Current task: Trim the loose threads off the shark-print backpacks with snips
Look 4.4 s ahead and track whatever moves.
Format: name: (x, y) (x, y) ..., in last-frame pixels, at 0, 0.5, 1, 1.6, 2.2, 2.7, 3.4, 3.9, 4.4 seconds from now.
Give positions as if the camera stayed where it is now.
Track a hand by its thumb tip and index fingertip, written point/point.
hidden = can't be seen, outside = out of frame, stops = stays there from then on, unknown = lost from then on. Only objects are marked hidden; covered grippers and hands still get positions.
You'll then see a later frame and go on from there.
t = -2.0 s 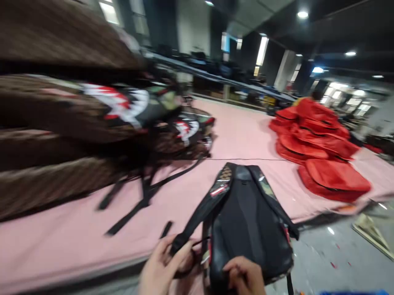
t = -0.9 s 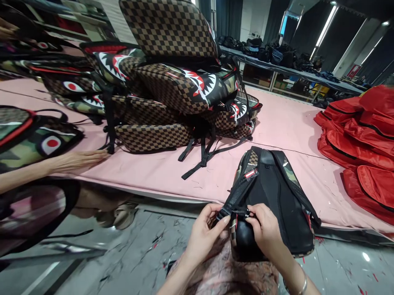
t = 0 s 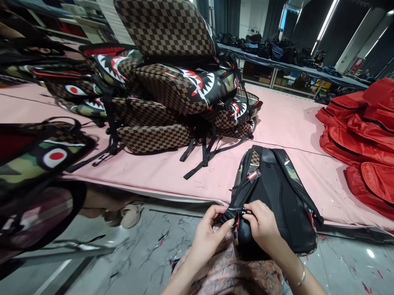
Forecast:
red-handled thread snips: (243, 211) (249, 203) (237, 196) (238, 204) (234, 206) (236, 212) (251, 206) (240, 212) (243, 209)
left hand: (232, 219)/(229, 214) (223, 214)/(221, 210) (221, 216)/(219, 209) (223, 212)/(225, 208) (223, 213)/(225, 208) (226, 221)/(222, 204) (225, 215)/(221, 199) stops
right hand: (248, 213)/(243, 212) (245, 207)/(243, 205) (228, 195)/(231, 194) (242, 207)/(238, 206) (239, 207)/(234, 209) (227, 217)/(225, 210) (242, 207)/(239, 211) (240, 215)/(238, 214) (241, 210)/(240, 213)

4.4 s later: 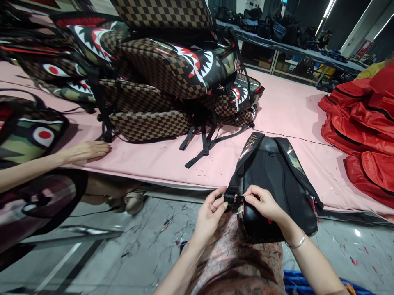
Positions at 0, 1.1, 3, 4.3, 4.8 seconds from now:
red-handled thread snips: (247, 196) (244, 208) (252, 197) (254, 195) (238, 196)
left hand: (231, 202)/(226, 189) (232, 192)/(231, 189) (239, 200)/(235, 196) (238, 208)/(232, 194) unknown
right hand: (245, 197)/(244, 200) (246, 212)/(236, 202) (254, 196)/(249, 198) (244, 198)/(246, 189) (231, 199)/(232, 195)

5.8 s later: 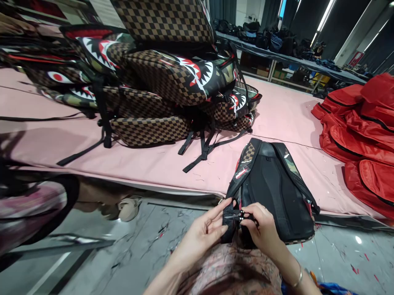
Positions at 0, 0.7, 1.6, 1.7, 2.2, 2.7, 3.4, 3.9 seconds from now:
red-handled thread snips: (244, 215) (243, 217) (248, 212) (248, 210) (248, 217) (270, 207) (267, 178) (258, 180)
left hand: (229, 227)/(231, 199) (237, 231)/(238, 203) (243, 221)/(236, 238) (243, 223)/(236, 237) (242, 226)/(232, 236) unknown
right hand: (244, 220)/(241, 215) (248, 219)/(245, 220) (255, 217)/(250, 214) (255, 214)/(249, 213) (252, 221)/(249, 219) (266, 209)/(264, 207) (264, 177)/(265, 179) (256, 182)/(256, 181)

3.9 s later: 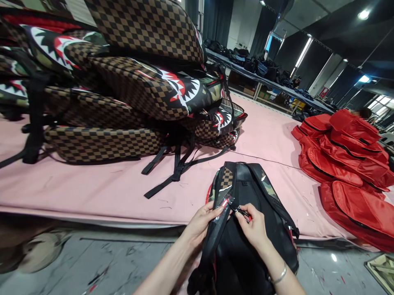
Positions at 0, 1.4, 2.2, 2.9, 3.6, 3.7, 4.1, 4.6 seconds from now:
black-backed shark-print backpack: (249, 228) (240, 219) (233, 214) (229, 213) stops
red-handled thread snips: (241, 211) (236, 197) (229, 189) (223, 191) (229, 182) (229, 187) (223, 189) (218, 195)
left hand: (225, 210)/(227, 204) (212, 216)/(216, 203) (206, 213)/(213, 203) (207, 213)/(213, 204) (198, 198)/(207, 196) (198, 196)/(207, 197) (200, 197)/(209, 199) (202, 196)/(210, 200)
right hand: (239, 214)/(238, 212) (233, 200)/(234, 199) (226, 195)/(225, 192) (219, 198)/(219, 196) (229, 185)/(227, 181) (230, 188)/(227, 185) (223, 191)/(221, 189) (218, 198)/(215, 196)

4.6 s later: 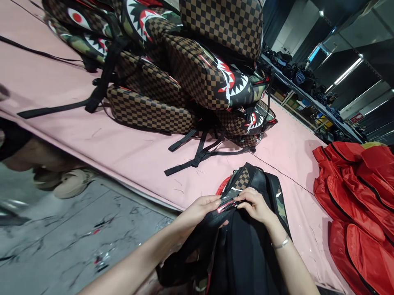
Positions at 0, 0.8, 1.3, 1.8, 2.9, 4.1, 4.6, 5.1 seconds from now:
black-backed shark-print backpack: (248, 234) (248, 247) (255, 252) (257, 253) (254, 248) (249, 243) (245, 238) (242, 239)
red-handled thread snips: (238, 203) (244, 216) (243, 232) (242, 231) (263, 243) (312, 274) (287, 282) (271, 280)
left hand: (226, 202)/(230, 206) (225, 203)/(227, 202) (235, 223)/(225, 226) (233, 224)/(227, 228) (236, 230)/(242, 225) outside (234, 283)/(237, 251) outside/(242, 269)
right hand: (237, 207)/(234, 202) (246, 219)/(243, 214) (248, 239)/(245, 231) (244, 239)/(242, 230) (266, 248)/(264, 242) (304, 260)/(304, 270) (272, 287)/(266, 280) (271, 291)/(269, 274)

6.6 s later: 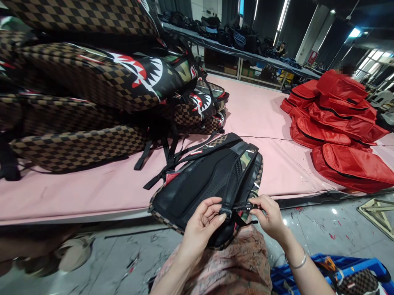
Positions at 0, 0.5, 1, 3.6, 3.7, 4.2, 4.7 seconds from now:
red-handled thread snips: (248, 206) (247, 204) (244, 181) (245, 204) (251, 206) (232, 213) (245, 204)
right hand: (252, 209)/(249, 204) (252, 204)/(249, 201) (239, 186)/(241, 189) (245, 210)/(245, 203) (250, 211)/(248, 205) (236, 216)/(232, 214) (240, 210)/(239, 205)

